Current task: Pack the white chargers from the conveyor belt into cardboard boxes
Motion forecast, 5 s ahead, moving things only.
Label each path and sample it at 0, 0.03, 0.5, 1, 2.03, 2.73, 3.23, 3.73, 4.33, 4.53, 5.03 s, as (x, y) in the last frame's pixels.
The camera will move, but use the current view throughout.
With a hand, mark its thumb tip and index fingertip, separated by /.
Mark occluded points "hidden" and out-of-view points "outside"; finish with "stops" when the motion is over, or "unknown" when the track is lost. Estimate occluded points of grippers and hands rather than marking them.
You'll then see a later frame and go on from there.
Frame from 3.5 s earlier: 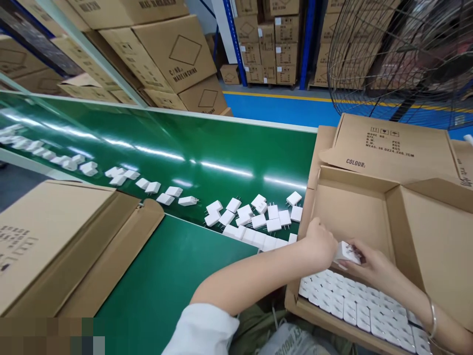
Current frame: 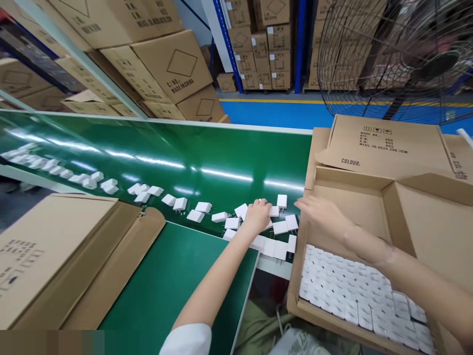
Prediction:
white charger bunch: hidden hidden (273, 218) (343, 251) hidden hidden hidden hidden hidden hidden hidden
white charger bunch: (282, 201) (282, 201) (304, 202) (382, 270) hidden hidden hidden hidden hidden hidden hidden
pair of white chargers: hidden hidden hidden hidden (258, 204) (272, 210) (267, 230) (295, 255) hidden hidden hidden
pair of white chargers: hidden hidden hidden hidden hidden (266, 225) (308, 231) (335, 263) hidden hidden hidden
left hand: (266, 214)/(272, 208) (268, 214)/(273, 208) (277, 222)/(277, 206) (352, 266)/(354, 231) (253, 211)/(257, 202) (266, 214)/(272, 208) (273, 237)/(274, 218) (296, 259)/(300, 240) (326, 257)/(326, 250) (311, 233)/(313, 233) (246, 221)/(252, 215)

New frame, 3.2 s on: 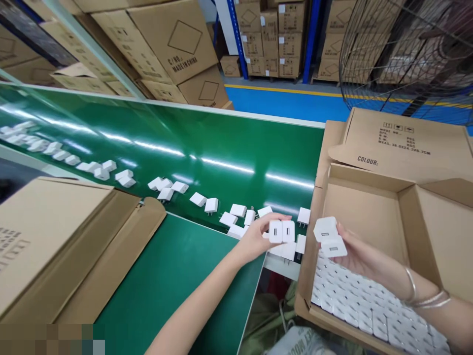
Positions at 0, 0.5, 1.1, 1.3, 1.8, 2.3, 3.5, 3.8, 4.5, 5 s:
pair of white chargers: (282, 232) (314, 263) hidden hidden hidden hidden hidden hidden hidden hidden
pair of white chargers: (330, 238) (359, 276) hidden hidden hidden hidden hidden hidden hidden hidden
pair of white chargers: hidden hidden hidden hidden (258, 214) (271, 217) (356, 270) (389, 250) hidden hidden
pair of white chargers: hidden hidden hidden hidden (281, 211) hidden (400, 289) (423, 261) hidden hidden
white charger: hidden hidden hidden hidden hidden hidden (315, 218) (315, 218) (315, 218) (304, 218)
left hand: (288, 240)/(289, 219) (315, 268)/(319, 246) (341, 263)/(340, 255) (327, 238)/(329, 237) (254, 217)/(260, 211) (273, 218)/(270, 209) (343, 255)/(356, 248) (396, 253)/(382, 227) (364, 241)/(359, 245) (290, 221)/(289, 219)
right hand: (332, 226)/(318, 233) (362, 255)/(339, 261) (351, 254)/(341, 246) (352, 243)/(343, 245) (288, 208)/(283, 209) (292, 228)/(288, 230) (409, 272)/(374, 272) (416, 270)/(413, 251) (393, 259)/(379, 256) (298, 212)/(306, 212)

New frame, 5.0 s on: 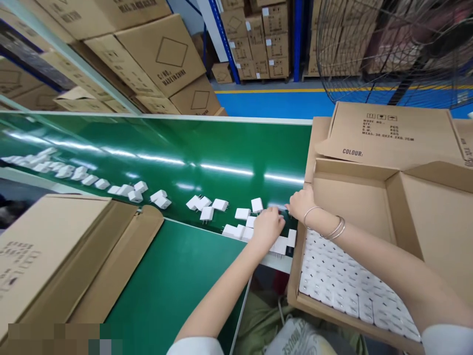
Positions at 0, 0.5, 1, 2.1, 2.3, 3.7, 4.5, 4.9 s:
white charger: hidden (257, 226) (319, 235) hidden hidden hidden hidden hidden
white charger: (287, 212) (275, 213) (342, 248) hidden hidden hidden hidden hidden
pair of white chargers: hidden hidden hidden (257, 212) (251, 203) (274, 248) (323, 202) (323, 198)
pair of white chargers: hidden hidden hidden (280, 209) (281, 206) (305, 254) (335, 220) (321, 221)
left hand: (279, 216)/(279, 215) (256, 217)/(259, 211) (312, 227)/(316, 219) (249, 214)/(261, 210) (247, 208)/(254, 202) (264, 233)/(280, 242) (326, 210)/(326, 197) (329, 206)/(327, 192)
right hand: (287, 207)/(295, 206) (279, 217)/(271, 201) (350, 251)/(344, 230) (280, 211)/(288, 210) (280, 210)/(286, 207) (297, 258)/(289, 238) (337, 220)/(332, 215) (328, 227)/(320, 211)

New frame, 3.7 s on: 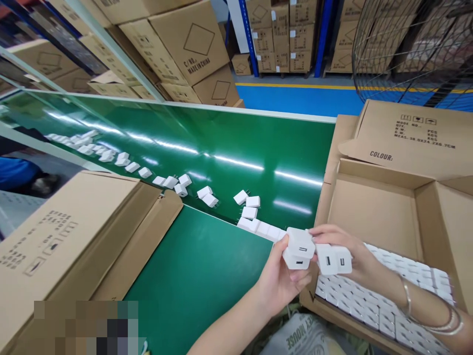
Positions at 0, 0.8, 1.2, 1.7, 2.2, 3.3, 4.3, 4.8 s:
pair of white chargers: (299, 248) (348, 207) (349, 202) (374, 229) hidden hidden hidden hidden
pair of white chargers: (334, 259) (358, 227) (342, 226) hidden hidden hidden hidden hidden
pair of white chargers: hidden hidden hidden hidden hidden (252, 209) (284, 230) (355, 231)
pair of white chargers: hidden hidden hidden hidden hidden (292, 210) (325, 240) (395, 240)
left hand: (291, 232)/(306, 243) (351, 215)/(351, 201) (357, 212)/(354, 196) (372, 234)/(372, 223) (352, 213)/(350, 216) (252, 212)/(253, 202) (279, 212)/(293, 216) (368, 230)/(355, 216)
right hand: (323, 262)/(317, 240) (360, 227)/(354, 221) (350, 233)/(341, 215) (379, 237)/(362, 221) (372, 232)/(356, 227) (285, 224)/(281, 206) (318, 248)/(312, 226) (386, 243)/(383, 231)

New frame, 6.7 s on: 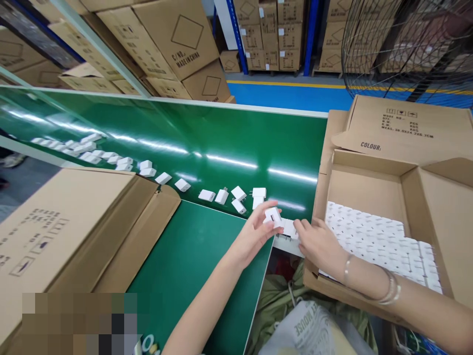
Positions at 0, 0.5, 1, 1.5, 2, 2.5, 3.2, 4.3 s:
white charger: (273, 217) (336, 250) (429, 209) hidden hidden hidden hidden hidden
white charger: (290, 228) (360, 250) hidden hidden hidden hidden hidden hidden
pair of white chargers: hidden hidden hidden hidden hidden hidden (297, 225) (285, 247)
left hand: (275, 221)/(277, 205) (339, 256)/(347, 230) (423, 214)/(423, 210) (426, 232)/(413, 227) (416, 222)/(407, 224) (285, 232)/(280, 225) (299, 234)/(293, 227) (291, 255)/(288, 234)
right hand: (305, 239)/(298, 230) (361, 252)/(353, 241) unknown

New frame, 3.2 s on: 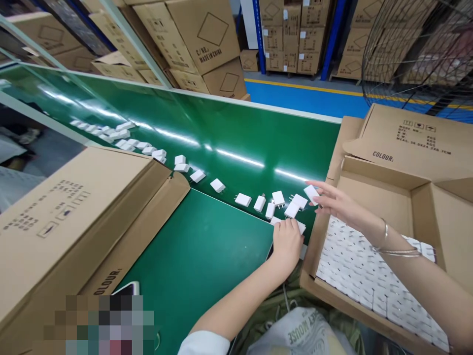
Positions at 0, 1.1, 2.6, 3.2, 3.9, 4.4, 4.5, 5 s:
pair of white chargers: (299, 227) (286, 245) hidden hidden hidden hidden hidden hidden
white charger bunch: (312, 194) (308, 201) (359, 210) hidden hidden hidden hidden hidden
pair of white chargers: hidden hidden hidden (293, 219) (282, 210) (301, 221) (324, 232) (418, 223)
pair of white chargers: hidden hidden hidden hidden hidden (358, 219) (386, 235) (442, 260)
left hand: (300, 236)/(295, 229) (291, 253)/(290, 233) (354, 209)/(356, 203) (299, 222)/(289, 216) (274, 200)/(290, 204) (296, 207)/(308, 212) (329, 216)/(333, 220) (432, 218)/(417, 218)
right hand: (314, 197)/(308, 183) (303, 201)/(307, 195) (355, 211)/(350, 211) (302, 204)/(298, 207) (300, 218)/(301, 224) (359, 204)/(337, 215) (389, 217)/(358, 229) (447, 241)/(407, 243)

